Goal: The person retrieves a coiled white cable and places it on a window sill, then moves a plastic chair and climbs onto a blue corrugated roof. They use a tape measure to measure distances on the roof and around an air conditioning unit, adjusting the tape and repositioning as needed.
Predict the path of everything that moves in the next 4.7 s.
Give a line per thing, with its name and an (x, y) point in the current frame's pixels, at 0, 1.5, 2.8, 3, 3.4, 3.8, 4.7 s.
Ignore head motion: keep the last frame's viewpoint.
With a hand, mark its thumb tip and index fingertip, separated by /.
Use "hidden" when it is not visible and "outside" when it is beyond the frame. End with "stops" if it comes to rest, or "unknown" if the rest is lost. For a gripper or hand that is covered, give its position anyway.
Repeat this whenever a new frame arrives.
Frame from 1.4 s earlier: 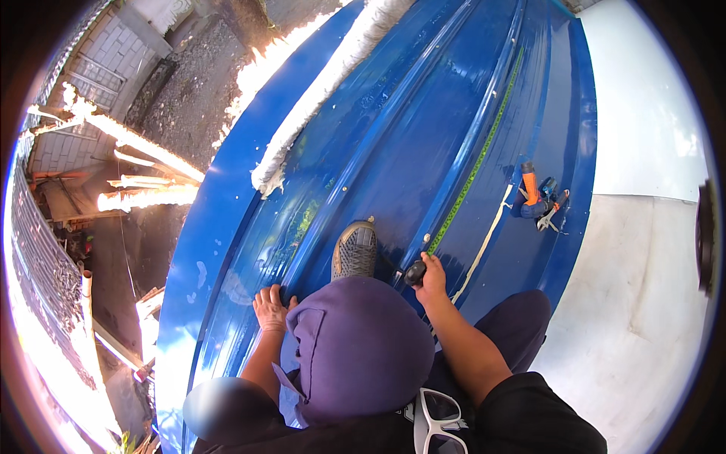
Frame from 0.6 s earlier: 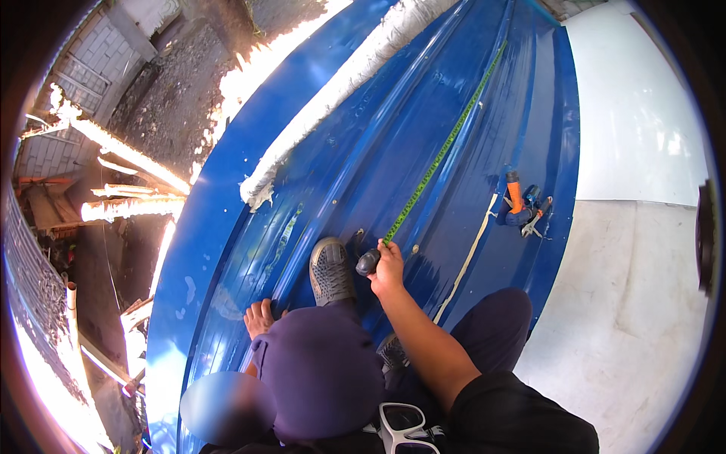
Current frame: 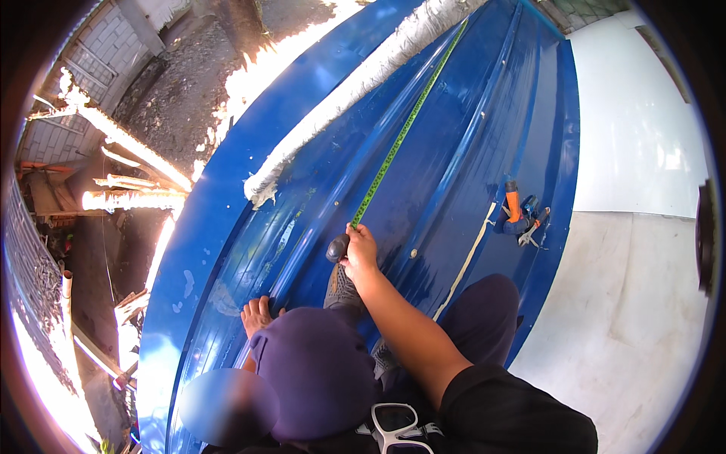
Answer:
black tape measure with green blade: (338, 249) (330, 251) (314, 241) (311, 244) (356, 253) (388, 278) (388, 296)
left hand: (282, 313)/(266, 298) (282, 312)/(267, 298) (282, 313)/(267, 298) (281, 312)/(265, 299) (268, 309)/(259, 299) stops
right hand: (348, 226)/(347, 225) (339, 229)/(338, 231) (323, 224)/(326, 228) (322, 226)/(324, 229) (369, 234)/(367, 235) (401, 260)/(399, 263) (400, 277)/(398, 281)

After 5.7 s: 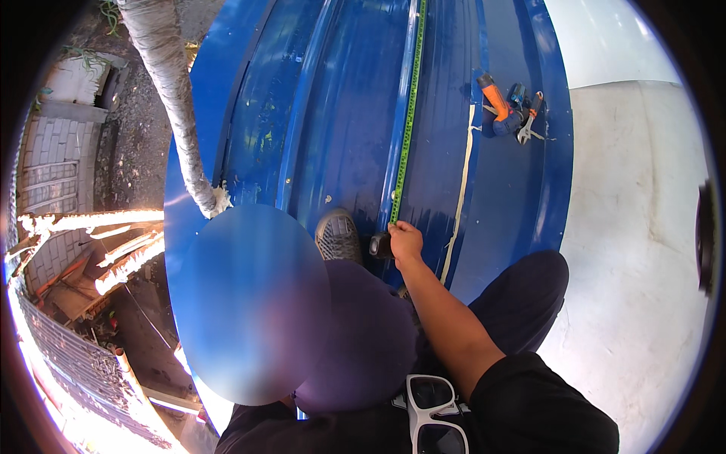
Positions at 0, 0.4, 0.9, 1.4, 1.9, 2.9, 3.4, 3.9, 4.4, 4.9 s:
black tape measure with green blade: (381, 245) (384, 245) (384, 246) (383, 246) (381, 246) (382, 245) (381, 244) (381, 244) (391, 235) (433, 201)
right hand: (389, 224)/(389, 225) (392, 224)/(392, 226) (392, 224)/(391, 227) (392, 225)/(391, 228) (390, 223)/(390, 228) (390, 224)/(390, 229) (390, 224)/(389, 228) (390, 223)/(389, 227) (402, 214)/(400, 215) (437, 176)/(423, 178)

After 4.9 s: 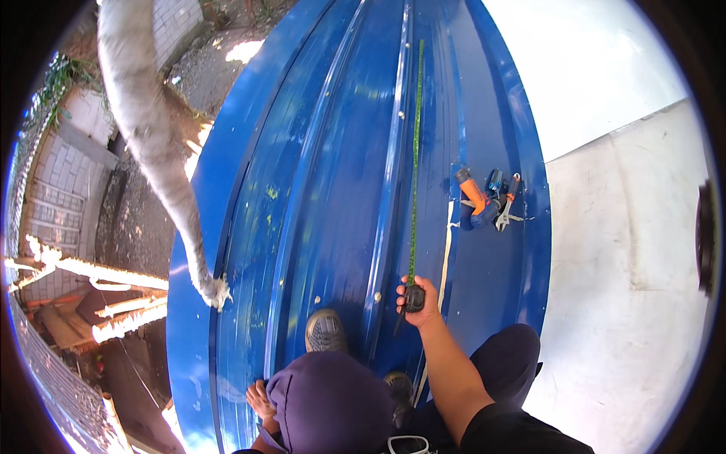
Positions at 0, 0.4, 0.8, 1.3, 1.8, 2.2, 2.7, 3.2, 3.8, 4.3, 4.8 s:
black tape measure with green blade: (414, 299) (381, 299) (435, 366) outside outside outside (624, 242) (556, 229) hidden hidden hidden
left hand: (271, 387)/(261, 381) (268, 381)/(260, 377) (310, 320)/(297, 315) (295, 442)/(274, 429) outside outside outside outside outside outside unknown
right hand: (417, 276)/(405, 278) (384, 277)/(368, 276) (432, 342)/(423, 347) outside outside outside (606, 249)/(605, 249) (509, 267)/(502, 266) outside unknown

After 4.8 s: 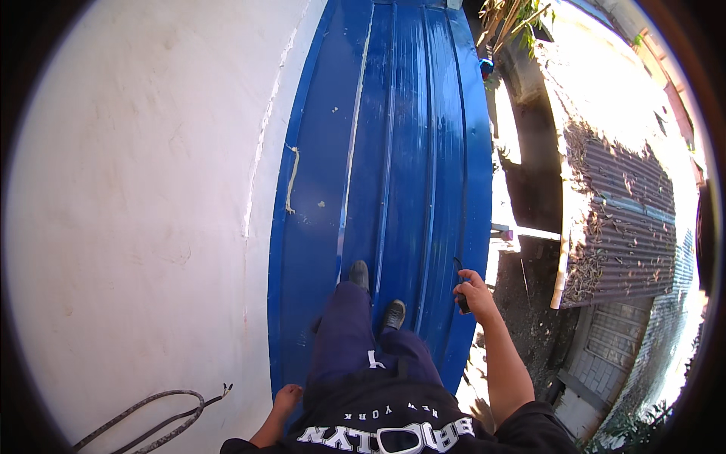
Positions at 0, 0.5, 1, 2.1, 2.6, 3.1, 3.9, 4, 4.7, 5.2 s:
black tape measure with green blade: (463, 301) (506, 282) (499, 220) (492, 4) outside outside outside outside outside outside
left hand: (301, 389)/(300, 391) (271, 208)/(269, 211) outside outside outside outside outside outside outside outside
right hand: (460, 288)/(459, 276) (497, 264)/(501, 272) (488, 207)/(488, 221) (484, 3)/(486, 6) outside outside outside outside outside outside

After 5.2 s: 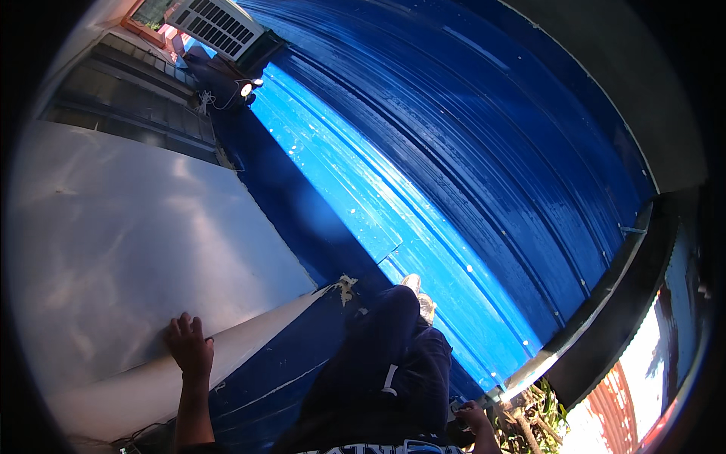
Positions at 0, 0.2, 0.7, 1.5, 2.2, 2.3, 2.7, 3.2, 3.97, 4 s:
black tape measure with green blade: (459, 422) (472, 422) (592, 285) (539, 104) (460, 6) (447, 1) outside outside outside outside
left hand: (207, 340)/(195, 321) (206, 339)/(195, 320) (211, 343)/(197, 324) (402, 217)/(387, 220) (412, 131)/(407, 145) (412, 130)/(410, 145) (333, 54)/(334, 62) outside outside outside
right hand: (454, 413)/(460, 407) (463, 413)/(467, 406) (582, 279)/(583, 278) (595, 185)/(595, 190) (451, 4)/(447, 9) outside/(435, 5) outside outside outside outside

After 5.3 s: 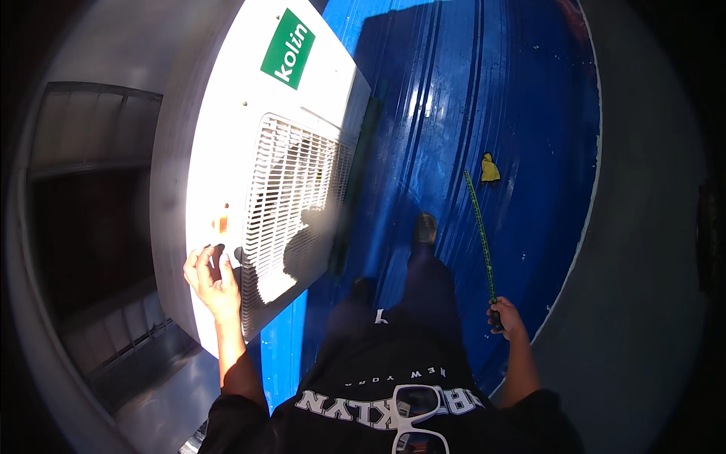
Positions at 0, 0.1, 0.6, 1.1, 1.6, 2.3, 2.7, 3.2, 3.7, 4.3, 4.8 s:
black tape measure with green blade: (496, 319) (507, 293) (370, 103) (214, 87) (171, 93) (130, 106) (127, 106) (127, 103) (125, 94) (473, 195) (498, 260)
left hand: (226, 257)/(214, 247) (226, 254)/(200, 242) (244, 242)/(205, 239) (236, 239)/(206, 237) (199, 230)/(175, 230) (151, 211)/(136, 208) (145, 204)/(132, 202) (140, 200)/(130, 198) (141, 199)/(130, 198) (147, 237)/(123, 236) (155, 248)/(133, 243)
right hand: (493, 307)/(490, 306) (503, 280)/(501, 278) (358, 118)/(362, 79) (211, 99)/(198, 72) (174, 103)/(153, 80) (131, 114)/(119, 100) (130, 114)/(118, 101) (129, 111)/(117, 98) (127, 106)/(123, 89) (461, 194)/(458, 178) (486, 250)/(488, 250)

